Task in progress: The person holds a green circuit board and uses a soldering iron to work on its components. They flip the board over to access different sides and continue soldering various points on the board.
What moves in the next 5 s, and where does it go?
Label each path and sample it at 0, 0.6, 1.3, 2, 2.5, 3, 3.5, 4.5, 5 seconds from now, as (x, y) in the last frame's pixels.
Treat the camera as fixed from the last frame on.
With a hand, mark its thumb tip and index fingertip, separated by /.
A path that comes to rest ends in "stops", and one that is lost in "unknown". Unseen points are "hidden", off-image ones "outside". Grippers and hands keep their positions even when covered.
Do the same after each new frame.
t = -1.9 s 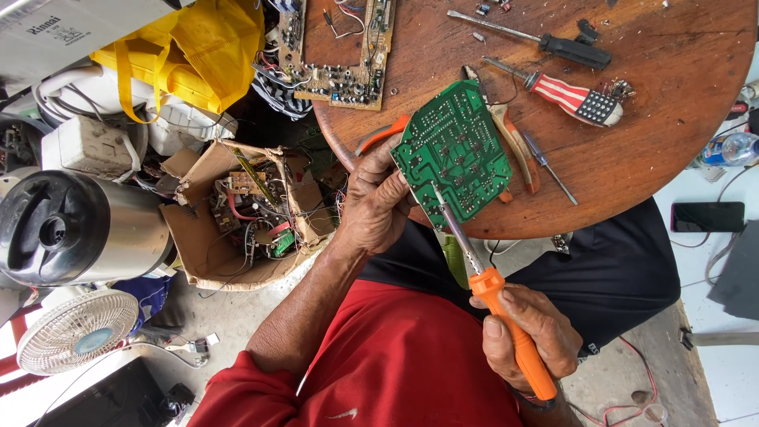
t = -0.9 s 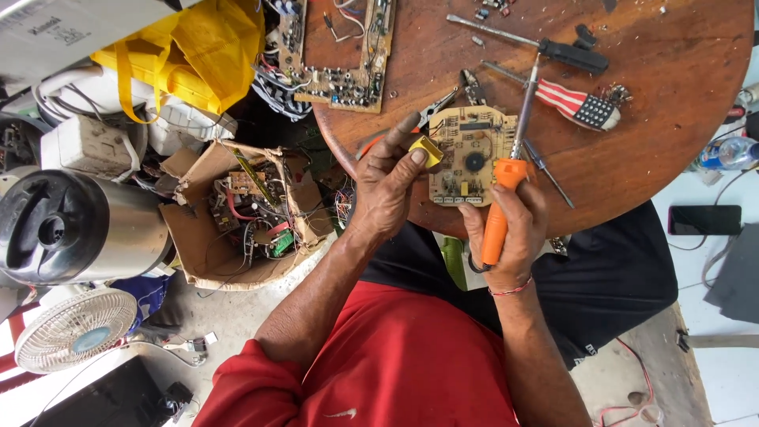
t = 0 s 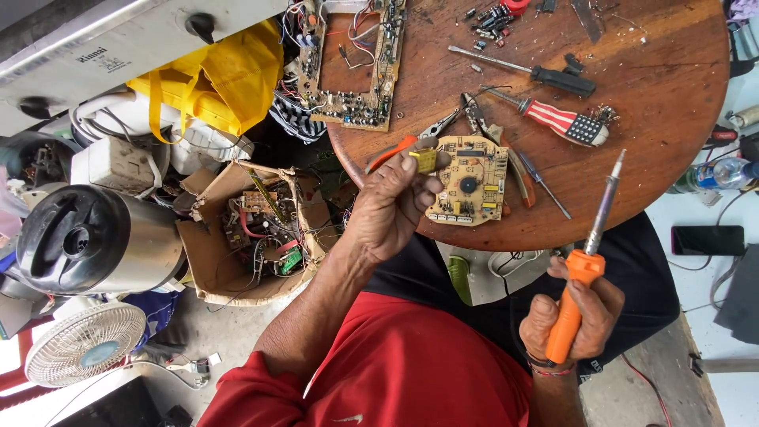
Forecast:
orange-handled soldering iron: (586, 263) (617, 278) (614, 284) (613, 289) (606, 289) (602, 290) (596, 288) (591, 283) (590, 277)
yellow box capacitor: (423, 160) (433, 187) (438, 191) (439, 195) (438, 196) (436, 197) (444, 189) (448, 184) (448, 146)
left hand: (412, 161)/(432, 146) (411, 163)/(457, 188) (452, 154)/(444, 187) (456, 160)/(446, 181) (454, 161)/(446, 179) (451, 161)/(445, 187) (438, 153)/(462, 195) (437, 164)/(473, 182) (451, 160)/(456, 141)
right hand: (547, 298)/(577, 282) (579, 311)/(608, 295) (584, 321)/(611, 300) (585, 326)/(609, 306) (580, 325)/(603, 305) (575, 326)/(595, 304) (570, 325)/(592, 303) (567, 318)/(588, 297) (565, 310)/(585, 291)

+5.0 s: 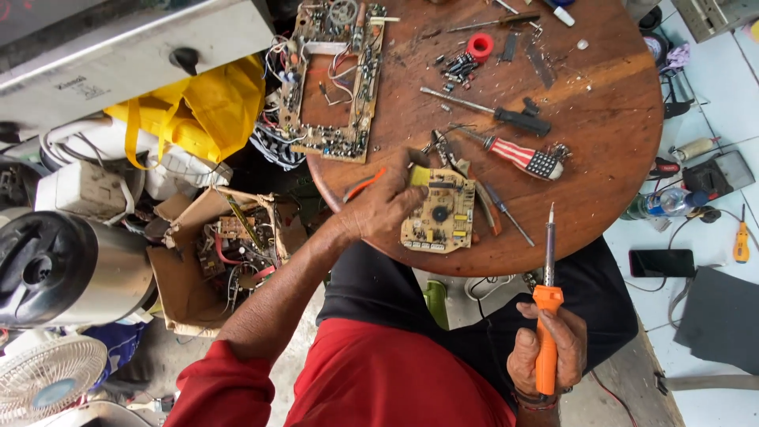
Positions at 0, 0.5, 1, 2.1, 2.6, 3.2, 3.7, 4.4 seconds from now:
green and tan circuit board: (439, 211) (439, 211) (439, 211) (445, 204) (465, 211) (458, 214) (473, 237) (449, 225)
orange-handled soldering iron: (548, 297) (566, 275) (568, 267) (533, 227) (575, 271) (562, 286) (569, 277) (541, 293)
yellow box capacitor: (420, 177) (420, 39) hidden hidden hidden hidden hidden hidden
left hand: (422, 190)/(428, 172) (424, 50)/(421, 30) (428, 104)/(419, 95) (402, 216)/(397, 192) (416, 221)/(411, 195) (449, 252)/(416, 191) (448, 258)/(434, 245) (460, 285)/(444, 233)
right hand: (527, 328)/(544, 310) (552, 308)/(565, 292) (548, 304)/(571, 286) (476, 249)/(513, 234) (491, 279)/(551, 293) (484, 286)/(532, 308) (497, 283)/(549, 298) (479, 287)/(509, 306)

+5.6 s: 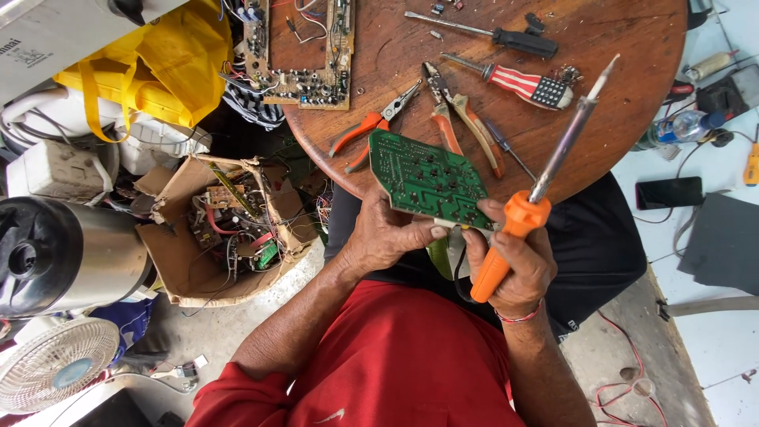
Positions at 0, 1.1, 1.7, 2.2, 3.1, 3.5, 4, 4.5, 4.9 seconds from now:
green and tan circuit board: (429, 180) (429, 155) (417, 157) (406, 156) (407, 164) (403, 152) (402, 149) (403, 161) (404, 159)
orange-handled soldering iron: (528, 210) (505, 188) (491, 163) (513, 195) (492, 274) (486, 273) (491, 272) (475, 265) (466, 261)
left hand: (454, 240)/(448, 202) (455, 201)/(436, 198) (435, 202)/(429, 188) (426, 193)/(421, 178) (417, 208)/(408, 175) (422, 183)/(419, 176) (422, 179)/(423, 166) (416, 198)/(415, 170) (419, 195)/(420, 172)
right hand: (468, 231)/(497, 234) (455, 205)/(476, 206) (449, 194)/(472, 183) (471, 239)/(493, 218) (491, 304)/(505, 289) (486, 307)/(504, 291) (490, 304)/(506, 288) (475, 287)/(485, 276) (462, 282)/(473, 273)

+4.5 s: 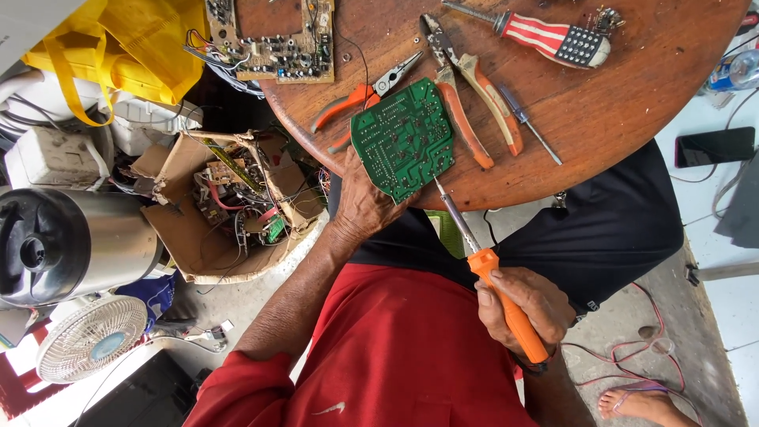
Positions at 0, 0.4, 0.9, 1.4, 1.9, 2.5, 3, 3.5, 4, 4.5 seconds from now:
orange-handled soldering iron: (484, 263) (474, 257) (467, 258) (462, 259) (462, 259) (465, 256) (462, 258) (464, 259) (468, 258) (497, 241)
left hand: (418, 181)/(416, 151) (421, 179)/(422, 153) (425, 182)/(422, 156) (429, 184)/(421, 159) (433, 184)/(419, 159) (425, 185)/(411, 160) (424, 170)/(410, 156) (429, 179)/(412, 165) (428, 179)/(402, 153) (431, 177)/(399, 144)
right hand: (484, 288)/(495, 276) (469, 281)/(481, 272) (462, 282)/(473, 272) (456, 282)/(464, 270) (456, 282)/(464, 271) (460, 281)/(469, 268) (456, 280)/(463, 271) (459, 282)/(465, 273) (463, 281)/(472, 268) (521, 261)/(514, 246)

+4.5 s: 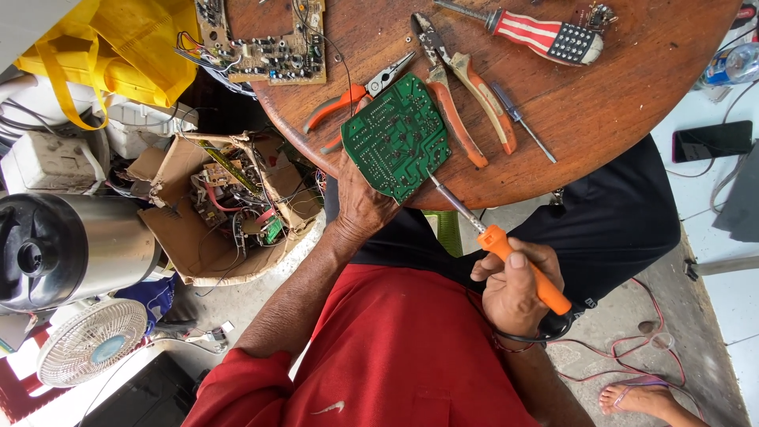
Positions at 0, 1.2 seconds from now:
orange-handled soldering iron: (493, 240) (496, 223)
right hand: (518, 259)/(511, 244) (525, 232)/(515, 232)

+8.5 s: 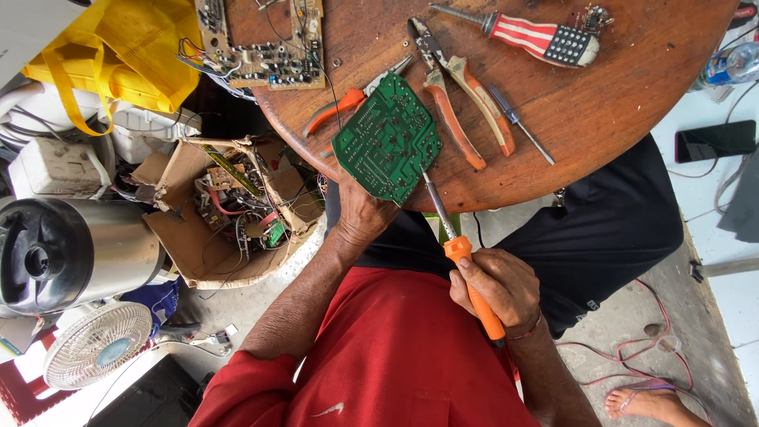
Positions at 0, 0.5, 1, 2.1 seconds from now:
orange-handled soldering iron: (458, 249) (458, 249) (463, 244) (472, 235)
right hand: (453, 274)/(456, 261) (453, 273)/(455, 260) (462, 266)/(460, 255) (473, 257)/(470, 247)

